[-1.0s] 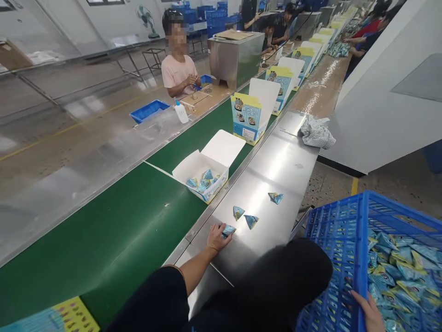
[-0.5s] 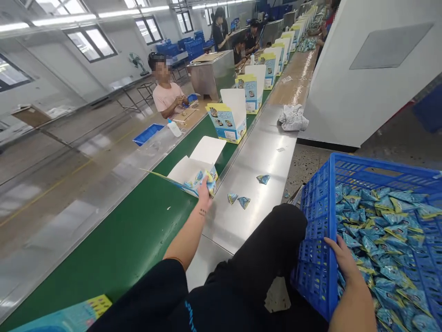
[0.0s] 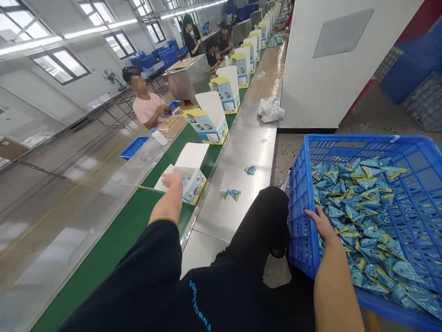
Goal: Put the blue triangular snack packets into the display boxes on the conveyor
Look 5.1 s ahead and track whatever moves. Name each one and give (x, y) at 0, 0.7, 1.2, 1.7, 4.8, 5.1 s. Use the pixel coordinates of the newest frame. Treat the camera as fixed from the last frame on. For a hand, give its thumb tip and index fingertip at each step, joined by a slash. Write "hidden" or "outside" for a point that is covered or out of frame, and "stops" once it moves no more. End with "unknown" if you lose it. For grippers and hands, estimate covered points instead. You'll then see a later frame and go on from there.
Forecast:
pair of blue triangular snack packets: (230, 194) (232, 196) (224, 216) (224, 207) (241, 223) (247, 221)
left hand: (177, 168)/(168, 169) (241, 197)/(235, 193) (228, 220)/(226, 217) (228, 213)/(227, 211) (242, 226)/(245, 224) (255, 228)/(249, 223)
right hand: (305, 209)/(307, 206) (307, 209)/(308, 208) (307, 208)/(308, 206) (301, 207)/(301, 202) (328, 228)/(326, 227) unknown

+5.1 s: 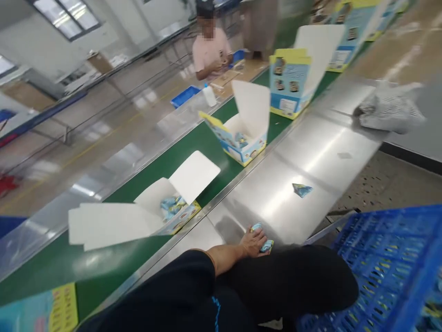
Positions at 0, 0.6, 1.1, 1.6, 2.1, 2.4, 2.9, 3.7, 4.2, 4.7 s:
pair of blue triangular snack packets: (262, 238) (242, 221) (229, 220) (225, 216) (244, 173) hidden hidden hidden hidden hidden
handful of blue triangular snack packets: hidden hidden (259, 220) (245, 216) (250, 221) (250, 221) (260, 222) (245, 211) (274, 195) (283, 212)
left hand: (267, 252)/(263, 241) (248, 230)/(245, 223) (235, 224)/(232, 218) (229, 220)/(229, 215) (247, 177)/(243, 172) (244, 158)/(236, 148) (257, 221)/(255, 209) (240, 211)/(239, 202) (271, 199)/(267, 185) (272, 203)/(266, 190)

